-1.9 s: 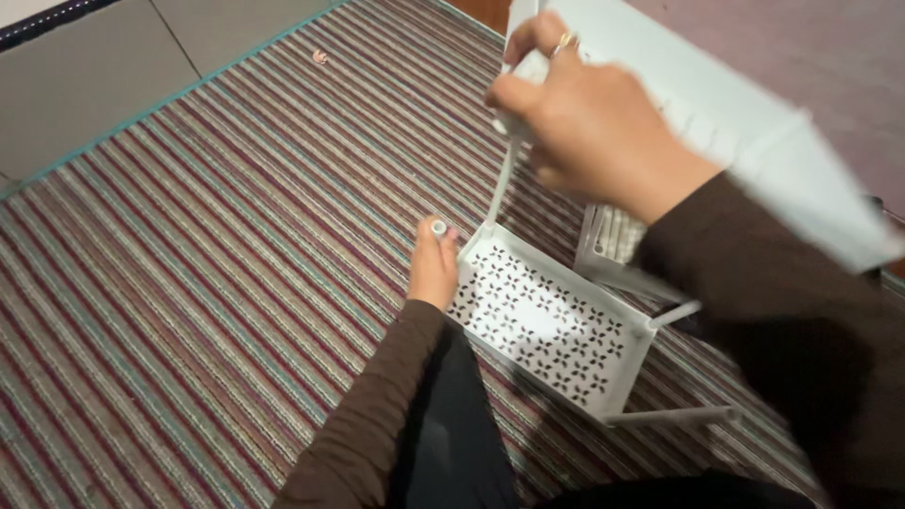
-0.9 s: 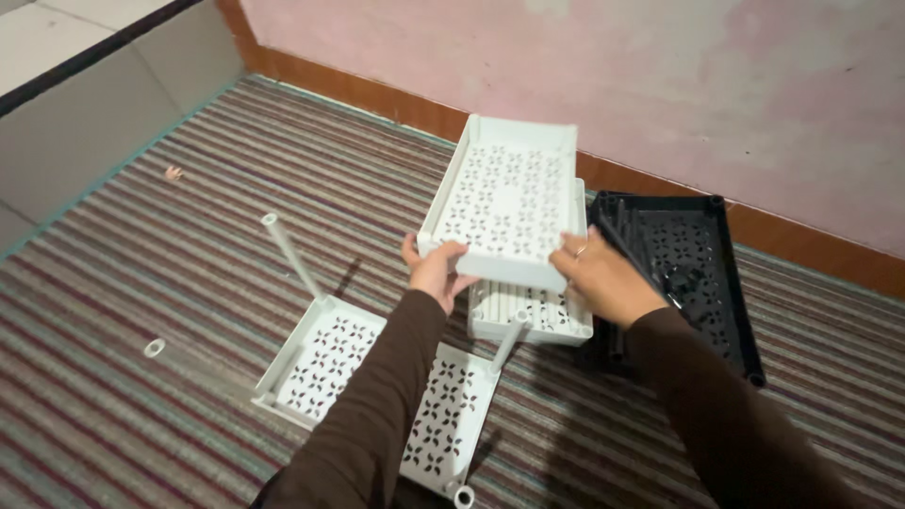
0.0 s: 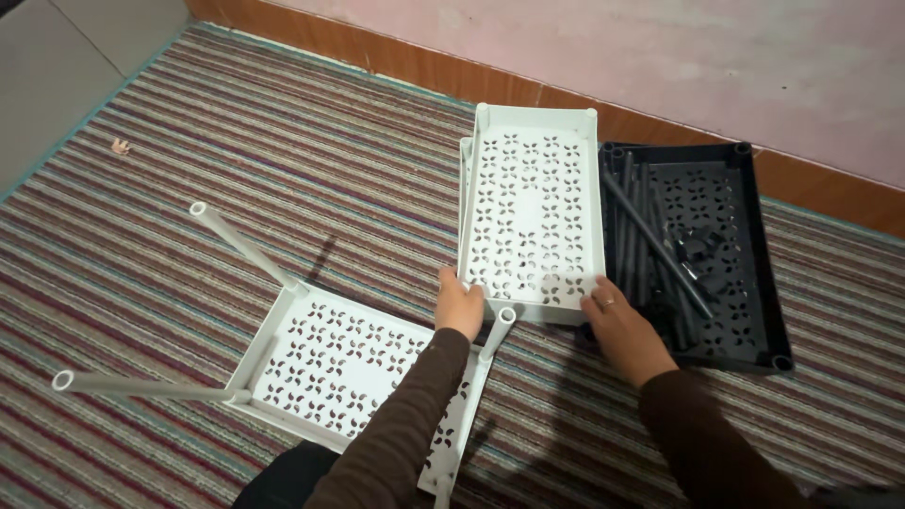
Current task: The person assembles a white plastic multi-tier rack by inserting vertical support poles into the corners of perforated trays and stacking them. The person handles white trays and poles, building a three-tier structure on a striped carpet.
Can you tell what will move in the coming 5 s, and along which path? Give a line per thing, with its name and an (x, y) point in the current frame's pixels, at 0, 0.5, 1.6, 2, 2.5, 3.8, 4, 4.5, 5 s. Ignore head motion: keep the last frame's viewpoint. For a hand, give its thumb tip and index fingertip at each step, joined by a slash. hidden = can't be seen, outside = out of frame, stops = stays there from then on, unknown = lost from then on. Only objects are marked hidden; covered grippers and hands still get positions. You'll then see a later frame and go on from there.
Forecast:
white perforated tray: (530, 212) (530, 236) stops
white perforated tray: (361, 379) (376, 373) (342, 373) (378, 358) (350, 316) (304, 283) (299, 280) (308, 294) (303, 297)
white plastic pole: (444, 491) (463, 421) (444, 332) (496, 382) (493, 360) (405, 469) (414, 453) (415, 436) (557, 277)
white plastic pole: (496, 335) (516, 342) (518, 341) (576, 504) (495, 476) hidden hidden (406, 468) (407, 442)
white plastic pole: (245, 247) (247, 267) (231, 338) (355, 388) (351, 320) (340, 255) (329, 251) (333, 261) (339, 244)
white plastic pole: (146, 387) (177, 378) (180, 245) (329, 188) (358, 147) (409, 149) (400, 136) (386, 144) (369, 144)
left hand: (476, 285)/(458, 269) (453, 357)/(447, 345) (425, 485)/(422, 433) (437, 441)/(425, 361) (406, 425)/(390, 374) (309, 474)/(304, 444) (307, 464)/(305, 432) (313, 445)/(305, 412) (318, 425)/(310, 407)
right hand: (601, 316)/(584, 296) (504, 348)/(513, 305) (435, 381)/(423, 375) (478, 318)/(454, 329) (446, 396)/(477, 349) (361, 456)/(419, 469) (358, 453)/(403, 440) (355, 435)/(412, 441) (540, 264)/(545, 238)

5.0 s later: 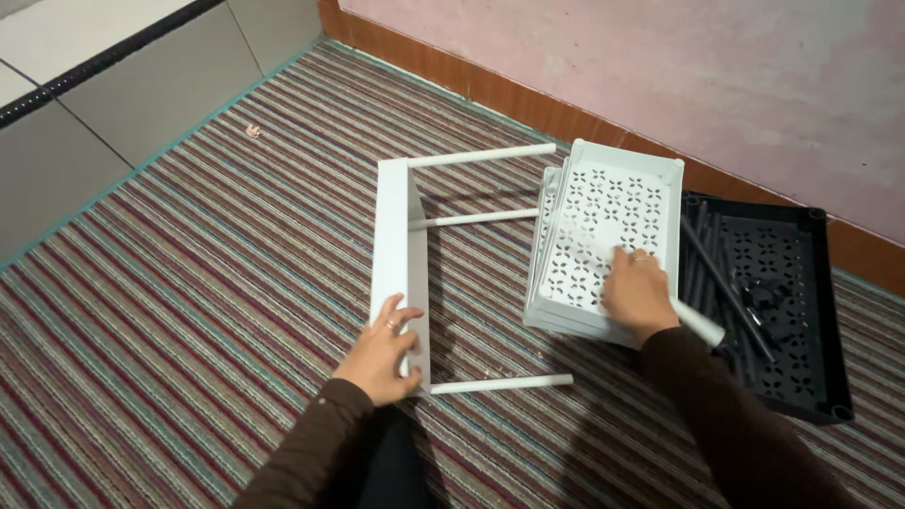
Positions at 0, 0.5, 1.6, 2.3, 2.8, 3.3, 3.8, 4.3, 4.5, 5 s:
white perforated tray: (400, 274) (410, 273) (429, 264) (431, 240) (439, 263) (465, 249) (479, 220) (476, 244) (476, 238) (455, 235)
white plastic pole: (636, 280) (633, 257) (655, 297) stops
white plastic pole: (502, 383) (505, 379) (574, 386) (590, 372) (632, 448) outside (700, 431) (651, 501) (611, 479) (598, 455)
white plastic pole: (478, 218) (483, 221) (529, 202) (559, 188) (576, 220) (604, 238) (602, 214) (628, 257) (619, 252) (575, 246)
white plastic pole: (481, 156) (493, 162) (508, 108) (536, 88) (560, 114) (622, 121) (632, 98) (683, 142) (685, 149) (625, 138)
left hand: (413, 371)/(409, 355) (429, 337)/(406, 318) (404, 282)/(398, 283) (386, 265)/(384, 269) (405, 257)/(391, 267) (451, 295)/(406, 240) (489, 306)/(454, 274) (447, 334)/(414, 296) (444, 337)/(410, 295) (435, 327)/(396, 274)
right hand: (613, 278)/(620, 256) (631, 272)/(642, 266) (524, 387)/(559, 374) (512, 389)/(548, 371) (530, 400)/(564, 382) (554, 385)/(590, 367) (568, 364)/(587, 361) (567, 411)/(580, 458) (540, 430)/(566, 452) (535, 412)/(555, 423)

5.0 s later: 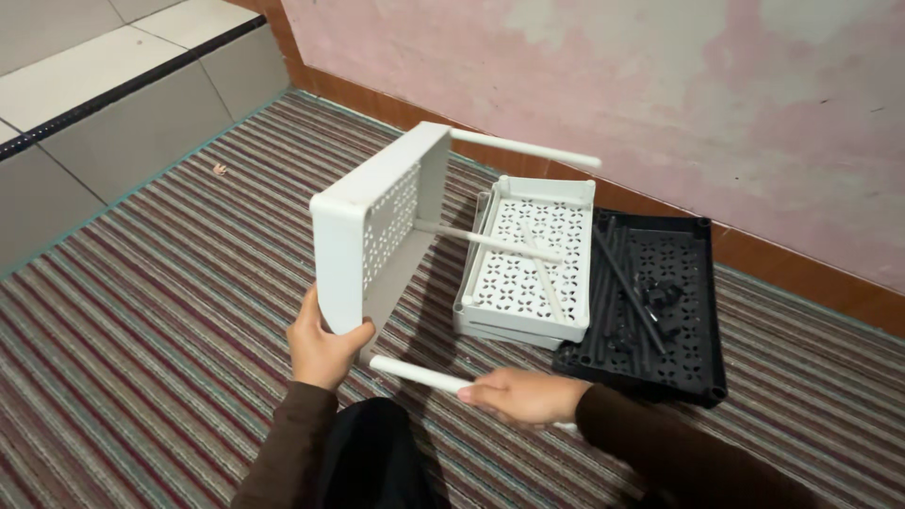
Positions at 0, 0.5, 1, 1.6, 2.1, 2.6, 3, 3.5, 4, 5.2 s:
white perforated tray: (385, 238) (267, 259) (297, 251) (388, 240) (407, 230) (421, 230) (388, 232) (360, 217) (373, 224) (436, 273)
white plastic pole: (474, 392) (538, 255) stops
white plastic pole: (492, 243) (417, 222) (490, 240) (556, 275) (586, 355) (581, 338) (555, 332) (566, 322) (564, 275) hidden
white plastic pole: (523, 148) (382, 132) (493, 121) (670, 176) (697, 248) (659, 222) (612, 208) (582, 148) (589, 129) (554, 297)
left hand: (367, 321)/(331, 275) (286, 330)/(244, 308) (249, 361)/(228, 309) (288, 323)/(277, 277) (269, 296)/(275, 254) (311, 272)/(311, 248) (276, 281)/(276, 256) (256, 273)/(254, 250) (268, 280)/(271, 257) (486, 266)/(465, 172)
right hand: (463, 396)/(485, 408) (558, 309)/(564, 289) (560, 212)/(555, 226) (576, 294)/(596, 311) (570, 330)/(586, 359) (565, 323)/(585, 342) (549, 323)/(567, 343) (563, 312)/(578, 341) (562, 272)/(561, 287) (519, 251)/(523, 287)

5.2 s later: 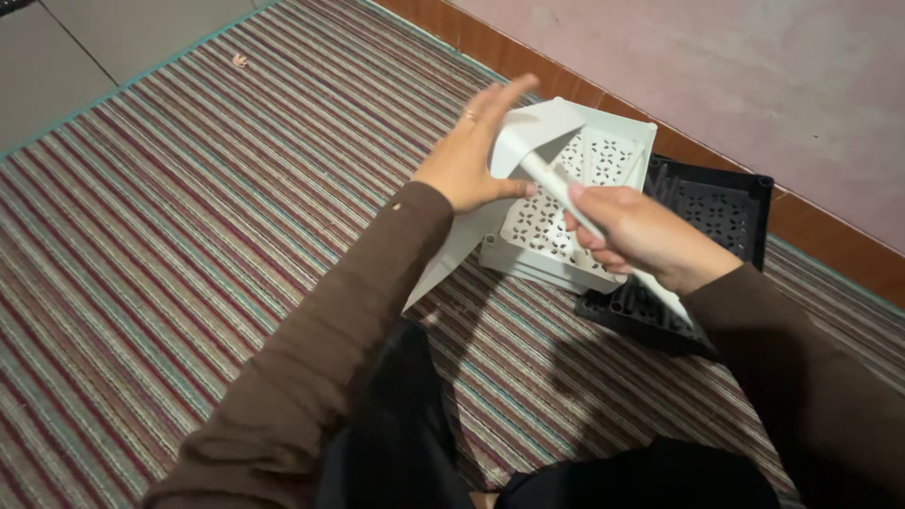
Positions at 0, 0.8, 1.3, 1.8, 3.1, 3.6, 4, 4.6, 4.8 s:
white perforated tray: (481, 198) (512, 174) (523, 172) (483, 218) (410, 215) (437, 190) (473, 232) (570, 211) (576, 200)
white plastic pole: (608, 240) (576, 268) (592, 278) (579, 251) (637, 302) (608, 216) (585, 197) hidden hidden
left hand: (537, 198)/(531, 85) (509, 195)/(515, 142) (532, 180)/(535, 139) (520, 202)/(528, 160) (413, 137)/(413, 100) (365, 78)/(379, 37) (393, 111)/(401, 86) (500, 255)/(492, 224) (502, 242)/(501, 213)
right hand: (577, 185)/(574, 225) (545, 211)/(564, 267) (557, 217)/(569, 277) (554, 224)/(569, 270) (616, 267)/(633, 266) (600, 207)/(617, 194) (559, 329)/(559, 273) (623, 280)/(627, 258) (630, 267)/(636, 251)

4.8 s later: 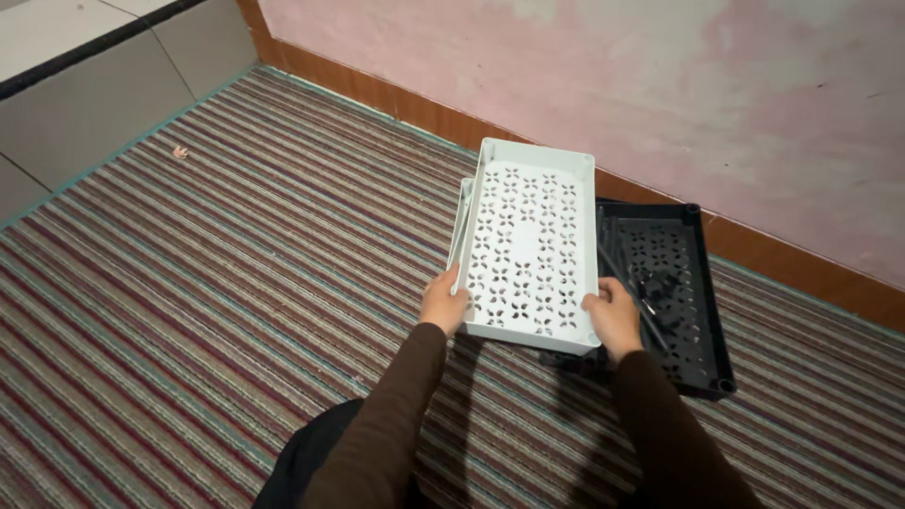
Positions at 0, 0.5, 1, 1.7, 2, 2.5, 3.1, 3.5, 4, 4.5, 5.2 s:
white perforated tray: (527, 243) (520, 251) (524, 252) (531, 249) (527, 252) (515, 252) (509, 245) (519, 252) (510, 254) (551, 195) (515, 339)
black tray holding black poles: (658, 294) (658, 294) (658, 294) (658, 294) (658, 294) (651, 295) (652, 289) (634, 293) (637, 276) stops
left hand: (463, 292)/(458, 264) (467, 294)/(451, 278) (467, 301)/(466, 294) (456, 274)/(463, 281) (424, 304)/(437, 319) (434, 308)/(445, 311) (420, 297)/(428, 299) (409, 291)/(422, 297) (444, 307)/(445, 302) (461, 305)/(474, 293) (374, 315)/(392, 314)
right hand: (588, 301)/(591, 285) (576, 294)/(580, 290) (578, 313)/(582, 308) (659, 349)/(696, 336) (697, 353)/(763, 354) (685, 377)/(677, 348) (691, 379)/(682, 340) (675, 355)/(721, 332) (631, 364)/(646, 343) (566, 347)/(600, 299) (664, 355)/(656, 337)

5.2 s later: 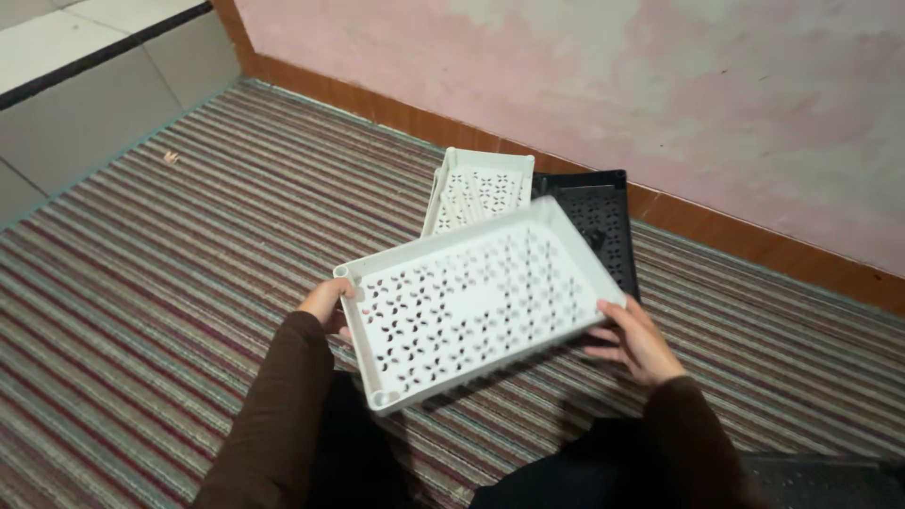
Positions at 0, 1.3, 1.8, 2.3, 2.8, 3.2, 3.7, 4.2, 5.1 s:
white perforated tray: (478, 301) (474, 366) (471, 369) (466, 369) (457, 365) (467, 362) stops
white plastic pole: hidden (472, 247) (472, 247) (466, 227) (431, 329) (435, 329) (413, 323) (393, 328) (361, 341)
left hand: (352, 290)/(369, 292) (381, 336)/(386, 304) (377, 347)/(371, 335) (379, 352)/(376, 341) (371, 327)/(365, 312) (398, 363)/(394, 346) (402, 377)/(397, 361) (392, 381)/(382, 366) (370, 382)/(365, 368)
right hand: (604, 303)/(601, 293) (555, 391)/(564, 394) (543, 282)/(544, 277) (475, 260)/(487, 258) (475, 333)/(472, 342) (449, 312)/(450, 314) (414, 307)/(412, 294) (386, 320)/(383, 304) (348, 336)/(354, 326)

